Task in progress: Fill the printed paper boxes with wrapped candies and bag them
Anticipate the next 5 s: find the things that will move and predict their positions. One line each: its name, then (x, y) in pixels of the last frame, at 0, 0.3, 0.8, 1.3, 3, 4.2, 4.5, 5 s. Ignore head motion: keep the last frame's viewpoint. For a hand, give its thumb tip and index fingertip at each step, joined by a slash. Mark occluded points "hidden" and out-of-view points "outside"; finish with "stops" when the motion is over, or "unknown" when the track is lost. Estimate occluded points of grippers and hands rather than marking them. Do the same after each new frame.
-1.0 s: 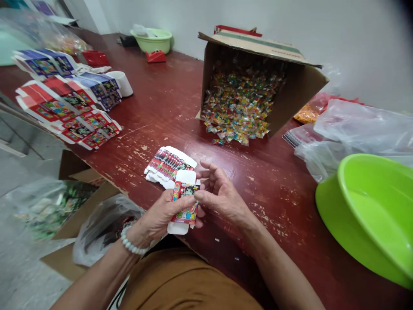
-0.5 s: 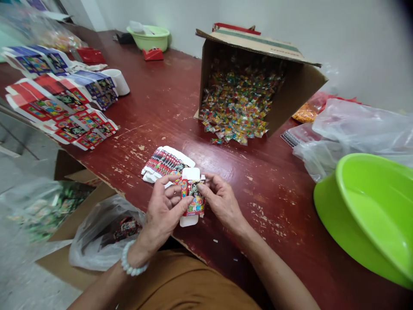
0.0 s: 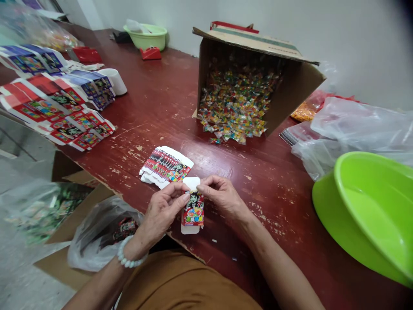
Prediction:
red printed paper candy box: (192, 208) (189, 209) (185, 205) (184, 207) hidden (189, 222) (190, 224) (188, 213)
candy in clear wrapper: hidden hidden hidden hidden (216, 158) (196, 200) hidden hidden
left hand: (191, 195)/(189, 192) (192, 193)/(181, 181) (185, 180)/(197, 180) (190, 184)/(200, 183) unknown
right hand: (197, 187)/(202, 190) (197, 189)/(198, 190) (189, 188)/(191, 188) (193, 192)/(194, 196) (217, 154)/(218, 148) (205, 203)/(202, 206) (207, 202)/(199, 206) (204, 196)/(202, 184)

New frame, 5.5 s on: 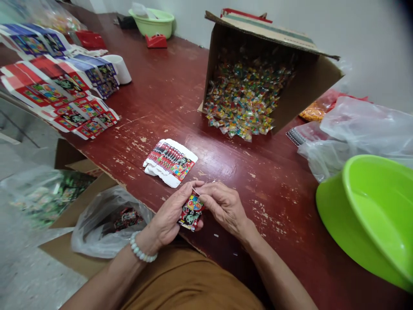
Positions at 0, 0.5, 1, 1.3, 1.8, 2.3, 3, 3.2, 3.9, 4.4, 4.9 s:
red printed paper candy box: (192, 211) (190, 209) (186, 211) (183, 213) (181, 211) (103, 211) hidden hidden hidden hidden hidden
red printed paper candy box: (183, 168) (183, 168) (183, 168) (183, 168) (183, 168) (183, 168) (181, 168) (181, 195) (181, 199) (196, 193) (192, 210)
left hand: (195, 183)/(205, 186) (191, 181)/(206, 184) (190, 186)/(201, 184) (186, 183)/(198, 189) (188, 190)/(196, 188) (94, 200)/(106, 196) (171, 174)/(171, 161) (186, 192)/(197, 190) (195, 202)/(198, 198) (197, 191)/(185, 173) (197, 193)/(198, 195)
right hand: (201, 197)/(194, 199) (196, 194)/(197, 196) (194, 196)/(194, 196) (193, 198)/(189, 203) (185, 209)/(184, 197) (184, 171)/(193, 159) (197, 160)/(198, 162) (196, 170)/(196, 170) (193, 189)/(194, 166) (201, 178)/(203, 173) (202, 190)/(204, 186)

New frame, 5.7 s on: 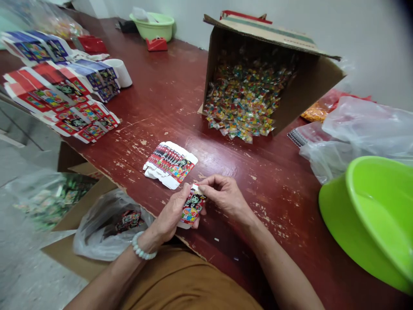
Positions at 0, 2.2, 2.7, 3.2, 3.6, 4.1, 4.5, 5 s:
red printed paper candy box: (192, 208) (199, 201) (206, 206) (208, 196) (206, 203) (201, 206) (198, 208) (193, 209)
left hand: (191, 183)/(203, 207) (207, 203)/(209, 192) (214, 208)/(216, 193) (213, 206)/(218, 189) (215, 208)/(217, 192) (208, 183)/(213, 189) (197, 176)/(215, 180) (200, 181)/(211, 180)

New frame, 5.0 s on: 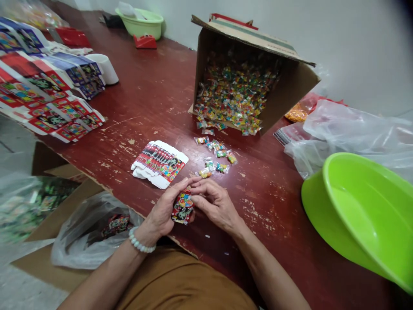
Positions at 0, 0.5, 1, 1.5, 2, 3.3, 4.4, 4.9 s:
red printed paper candy box: (183, 208) (114, 217) hidden hidden hidden hidden hidden hidden
red printed paper candy box: (174, 170) (174, 170) (171, 174) (176, 214) (179, 198) (182, 207) stops
left hand: (189, 180)/(200, 178) (108, 200)/(111, 193) (141, 183)/(142, 171) (185, 221)/(195, 212) (195, 200)/(190, 191) (179, 181)/(196, 196) (182, 182)/(193, 180) (186, 202)/(181, 193)
right hand: (192, 198)/(191, 197) (178, 164)/(186, 154) (183, 160)/(188, 162) (186, 183)/(185, 180) (190, 185)/(192, 194) (187, 186)/(188, 189) (187, 195)/(182, 196) (207, 166)/(211, 159)

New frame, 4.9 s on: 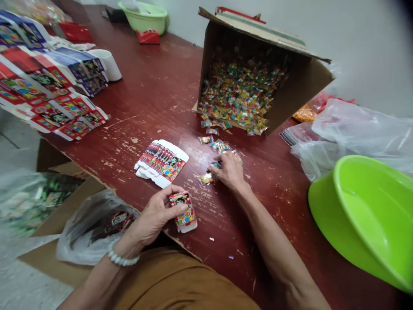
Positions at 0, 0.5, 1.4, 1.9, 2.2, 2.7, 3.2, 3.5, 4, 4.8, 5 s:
red printed paper candy box: (183, 211) (186, 193) (195, 202) (195, 202) (196, 202) (197, 204) (191, 207) (187, 210) (185, 211) (117, 221) (108, 225)
wrapped green and blue candy: (216, 165) (219, 171) (204, 183) (205, 187) (212, 178) (203, 188) hidden hidden hidden hidden hidden
left hand: (191, 205)/(186, 195) (184, 194)/(174, 188) (207, 210)/(206, 194) (206, 211)/(205, 195) (205, 210)/(204, 194) (209, 207)/(208, 190) (201, 189)/(205, 188) (192, 180)/(205, 182) (188, 181)/(203, 183) (115, 198)/(124, 194) (94, 205)/(89, 199)
right hand: (212, 167)/(215, 160) (224, 163)/(225, 163) (211, 174)/(213, 176) (214, 181)/(213, 183) (221, 174)/(221, 177) (208, 187)/(206, 189) (199, 194)/(201, 186) (200, 196)/(196, 201) (192, 195)/(193, 199) (158, 195)/(168, 160) (171, 170)/(185, 156)

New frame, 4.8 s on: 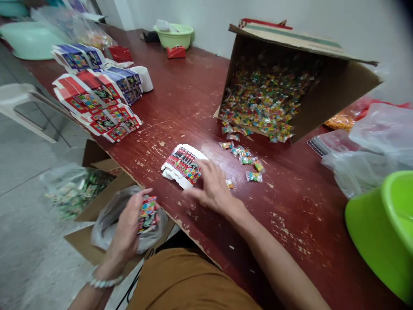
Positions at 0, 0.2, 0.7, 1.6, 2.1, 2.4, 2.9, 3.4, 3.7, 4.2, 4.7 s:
red printed paper candy box: (147, 214) (138, 217) hidden hidden hidden hidden hidden hidden hidden hidden hidden
red printed paper candy box: hidden (193, 173) (196, 184) (181, 197) (197, 210) (208, 206) (215, 196) (214, 211) (209, 208) (210, 209) (205, 219)
red printed paper candy box: hidden hidden (197, 186) (220, 222) (223, 234) stops
left hand: (148, 193)/(153, 191) (129, 198)/(125, 192) (179, 184)/(178, 170) (180, 192)/(198, 193) (215, 217)/(211, 219) (227, 215)/(223, 202) (220, 201)/(204, 177) (217, 196)/(212, 193) (217, 195)/(212, 186) (210, 187)/(225, 203) (210, 195)/(219, 190)
right hand: (183, 194)/(193, 162) (193, 171)/(206, 159) (211, 167)/(215, 170) (232, 201)/(233, 201) (216, 205)/(219, 187) (214, 193)/(215, 199) (218, 191)/(226, 179) (221, 190)/(222, 188) (220, 192)/(220, 194) (213, 187)/(216, 191) (211, 205)/(208, 204)

